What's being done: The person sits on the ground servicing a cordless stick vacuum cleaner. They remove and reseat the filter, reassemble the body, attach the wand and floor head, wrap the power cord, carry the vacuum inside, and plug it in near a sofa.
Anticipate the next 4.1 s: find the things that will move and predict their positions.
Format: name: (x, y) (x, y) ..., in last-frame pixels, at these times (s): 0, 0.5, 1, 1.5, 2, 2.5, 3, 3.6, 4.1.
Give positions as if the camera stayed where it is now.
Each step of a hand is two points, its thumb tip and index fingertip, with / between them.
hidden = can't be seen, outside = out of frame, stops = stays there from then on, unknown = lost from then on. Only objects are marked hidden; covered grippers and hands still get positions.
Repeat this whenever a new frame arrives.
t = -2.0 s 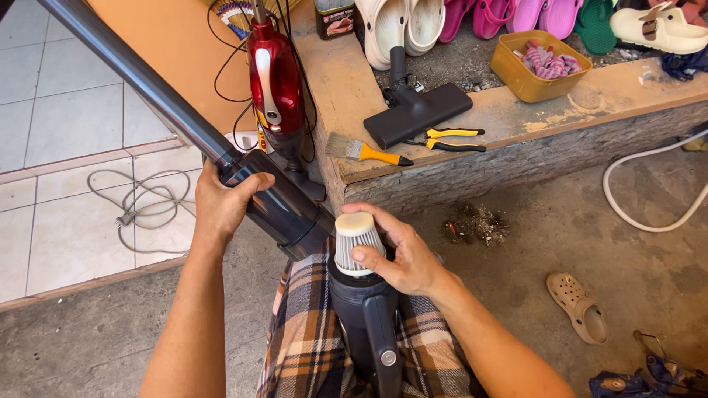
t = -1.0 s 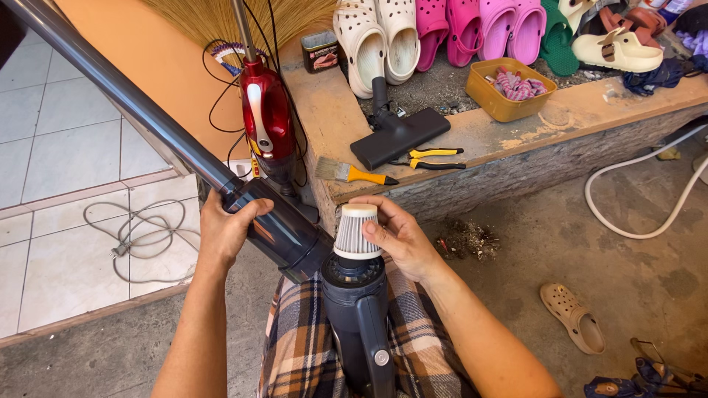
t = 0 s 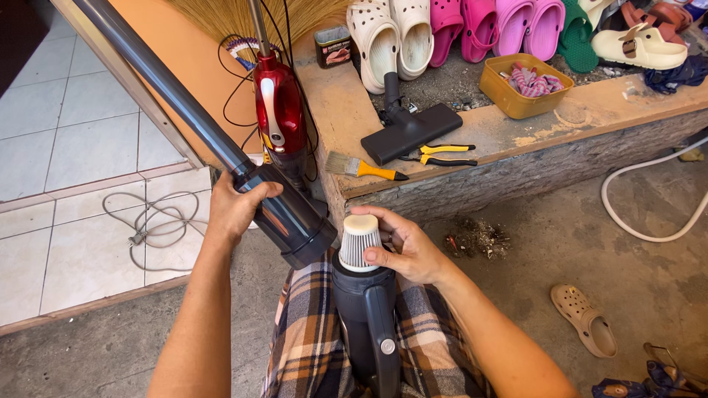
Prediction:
dark dust cup with long nozzle: (257, 185) (249, 164) (323, 142) (290, 124) (277, 125) (245, 116) (260, 121) (276, 114) (270, 108)
white pleated cone filter: (361, 243) (358, 258) (353, 259) (353, 259) (356, 242) stops
left hand: (274, 190)/(253, 173) (263, 166)/(236, 143) (339, 161)/(310, 101) (310, 144)/(272, 85) (288, 139)/(266, 95) (253, 132)/(231, 85) (271, 138)/(249, 90) (291, 132)/(271, 81) (286, 129)/(261, 78)
right hand: (365, 259)/(354, 213) (359, 273)/(358, 224) (405, 230)/(379, 196) (377, 215)/(369, 186) (355, 220)/(345, 212) (366, 232)/(351, 209) (362, 239)/(351, 218) (366, 239)/(353, 217) (361, 245)/(352, 217)

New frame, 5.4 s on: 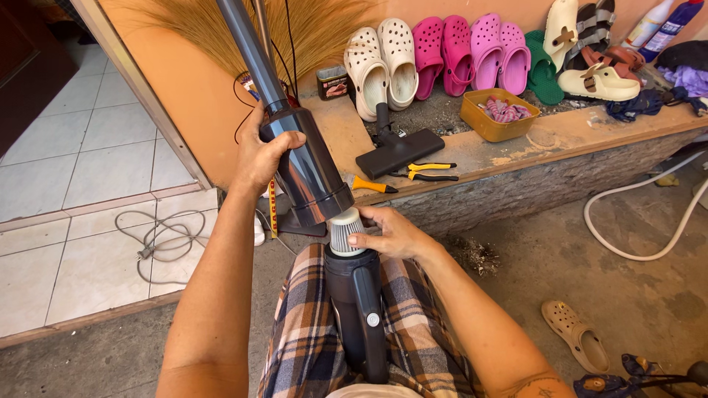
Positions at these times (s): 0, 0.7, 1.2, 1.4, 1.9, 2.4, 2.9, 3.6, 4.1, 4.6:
dark dust cup with long nozzle: (287, 126) (282, 127) (277, 117) (254, 122) (253, 140) (254, 139) (256, 157) (261, 162) stops
white pleated cone filter: (345, 232) (350, 234) (361, 213) (373, 199) (369, 202) (368, 202) (363, 209) (359, 219) (354, 218) (354, 216)
left hand: (297, 138)/(283, 104) (294, 141)/(282, 109) (289, 128)/(273, 96) (267, 129)/(247, 98) (264, 146)/(247, 117) (268, 149)/(252, 119) (271, 170)/(248, 135) stops
right hand: (349, 246)/(339, 225) (354, 245)/(348, 211) (361, 203)/(357, 193) (388, 174)/(375, 185) (386, 178)/(370, 192) (383, 184)/(369, 189) (367, 193)/(359, 192) (351, 197)/(348, 208) (353, 207)/(345, 208) (346, 212)/(344, 201)

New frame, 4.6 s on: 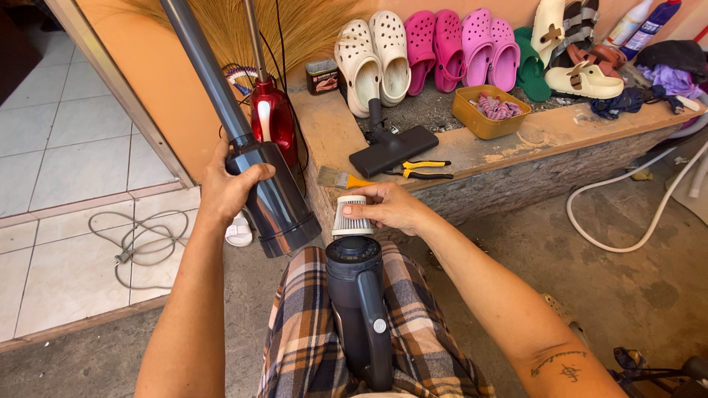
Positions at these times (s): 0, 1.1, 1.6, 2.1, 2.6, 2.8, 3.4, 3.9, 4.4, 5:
dark dust cup with long nozzle: (252, 159) (282, 135) (333, 155) (343, 165) (336, 182) (334, 189) (348, 193) (339, 189) (349, 156) (379, 188)
dark vacuum motor body with handle: (360, 306) (360, 306) (364, 317) (361, 321) (356, 316) (356, 320) (361, 325) (357, 319) (348, 307) (314, 319)
white pleated cone filter: (353, 216) (348, 243) (353, 254) hidden hidden hidden hidden hidden hidden hidden
left hand: (268, 171)/(240, 135) (301, 143)/(275, 106) (346, 171)/(321, 122) (354, 185)/(334, 128) (350, 199)/(328, 144) (347, 209)/(330, 160) (368, 200)/(324, 162) (358, 242)/(341, 219) (337, 218)/(348, 224) (323, 234)/(338, 260)
right hand: (345, 211)/(341, 200) (346, 255)/(367, 197) (363, 271)/(387, 211) (378, 260)/(378, 222) (353, 232)/(345, 202) (376, 219)/(345, 210) (354, 262)/(352, 220) (363, 261)/(359, 231) (377, 230)/(363, 213) (363, 232)/(357, 226)

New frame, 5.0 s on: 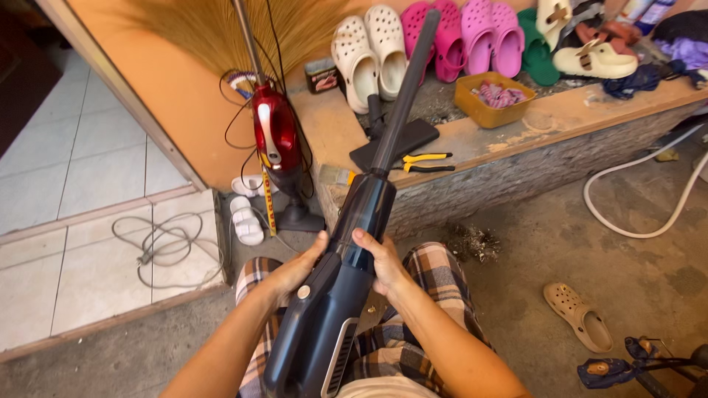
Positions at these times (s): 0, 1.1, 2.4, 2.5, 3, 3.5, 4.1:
dark dust cup with long nozzle: (374, 188) (371, 146) (372, 149) (370, 146) (365, 133) (455, 97) (402, 129)
dark vacuum motor body with handle: (319, 318) (306, 250) (307, 270) (311, 275) (293, 234) (291, 192) (271, 221)
left hand: (321, 235)/(340, 260) (307, 255)/(281, 239) (315, 265)/(287, 254) (317, 263)/(288, 252) (312, 240)/(283, 237) (310, 198)/(282, 163) (285, 217)/(264, 190)
right hand: (358, 232)/(355, 226) (345, 205)/(346, 182) (341, 215)/(330, 210) (343, 218)/(334, 202) (318, 184)/(324, 181) (358, 182)/(355, 138) (338, 196)/(331, 170)

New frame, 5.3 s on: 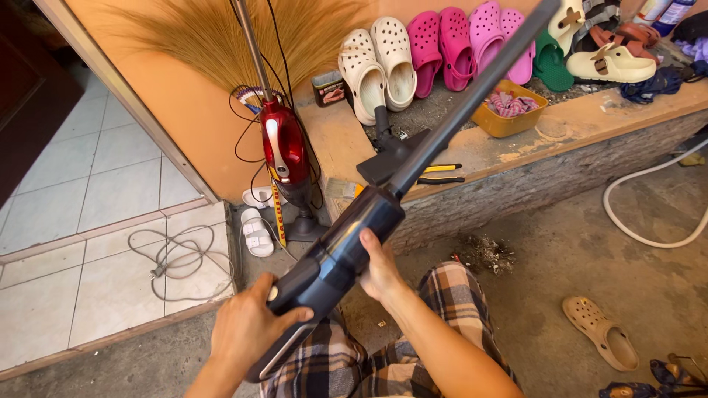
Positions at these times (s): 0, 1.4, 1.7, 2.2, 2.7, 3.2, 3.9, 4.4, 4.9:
dark dust cup with long nozzle: (383, 207) (367, 207) (353, 202) (366, 199) (369, 193) (369, 195) (372, 191) (371, 182) (366, 189)
dark vacuum motor body with handle: (299, 304) (284, 313) (274, 311) (286, 301) (284, 297) (284, 298) (288, 299) (295, 298) (285, 296)
left hand: (309, 313)/(273, 286) (291, 293)/(266, 281) (280, 294)/(254, 281) (293, 291)/(271, 280) (292, 281)/(275, 264) (292, 284)/(277, 265) (299, 286)/(283, 268) (303, 284)/(281, 262) (295, 281)/(274, 255)
right hand: (365, 233)/(351, 224) (342, 247)/(327, 218) (326, 241)/(324, 217) (339, 234)/(340, 207) (344, 223)/(342, 204) (348, 235)/(334, 212) (336, 245)/(335, 219) (337, 238)/(331, 219) (336, 238)/(329, 218)

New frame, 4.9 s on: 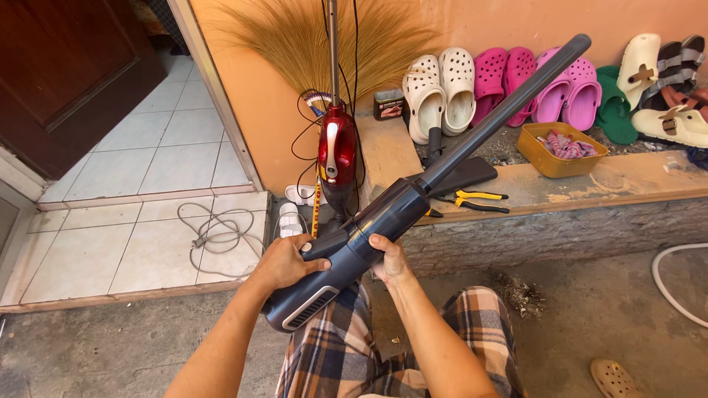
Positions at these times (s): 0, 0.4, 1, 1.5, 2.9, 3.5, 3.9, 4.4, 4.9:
dark dust cup with long nozzle: (408, 198) (406, 192) (396, 193) (395, 207) (407, 182) (407, 183) (461, 163) (464, 176) (448, 168)
dark vacuum motor body with handle: (314, 281) (328, 283) (328, 271) (316, 276) (326, 260) (318, 270) (312, 271) (329, 225) (345, 230)
left hand: (328, 268)/(311, 242) (345, 277)/(315, 252) (347, 274)/(318, 257) (330, 299)/(301, 276) (350, 257)/(323, 229) (342, 259)/(317, 220) (330, 266)/(298, 237) (328, 256)/(302, 207) (347, 247)/(322, 212)
right hand: (372, 237)/(367, 219) (368, 223)/(373, 220) (356, 212)/(363, 215) (345, 237)/(360, 228) (358, 206)/(387, 196) (374, 208)/(380, 196) (430, 198)/(437, 185) (465, 186)/(440, 190) (435, 164)/(420, 174)

